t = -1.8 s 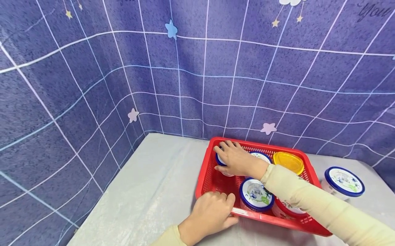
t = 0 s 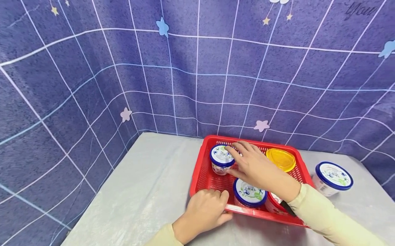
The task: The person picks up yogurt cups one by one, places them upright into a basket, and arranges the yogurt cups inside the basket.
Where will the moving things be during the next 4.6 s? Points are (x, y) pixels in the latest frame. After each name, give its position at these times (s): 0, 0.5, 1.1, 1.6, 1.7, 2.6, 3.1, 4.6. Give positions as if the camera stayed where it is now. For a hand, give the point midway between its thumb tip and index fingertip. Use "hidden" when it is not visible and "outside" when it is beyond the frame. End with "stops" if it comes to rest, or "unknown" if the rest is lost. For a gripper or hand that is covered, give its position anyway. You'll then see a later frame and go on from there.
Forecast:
large yogurt cup with blue-rimmed lid: (331, 180) (331, 180) (331, 180) (331, 180) (331, 180) (329, 177) (329, 177) (335, 169)
left hand: (222, 209) (223, 209) (224, 208) (224, 208) (224, 208) (224, 208) (224, 208) (197, 175)
right hand: (222, 160) (242, 159) (278, 157) (312, 146) (316, 145) (314, 161) (314, 160) (320, 153)

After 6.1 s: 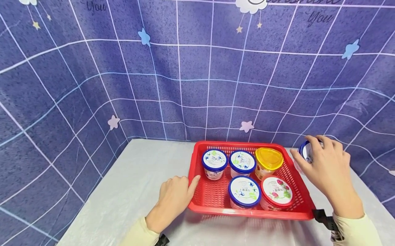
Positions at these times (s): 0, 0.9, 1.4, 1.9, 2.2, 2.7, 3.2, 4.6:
large yogurt cup with blue-rimmed lid: (309, 156) (274, 167) (251, 170) (231, 177) (218, 181) (211, 185) (212, 189) (213, 190)
right hand: (296, 145) (257, 158) (233, 162) (211, 170) (199, 175) (192, 183) (193, 188) (198, 186)

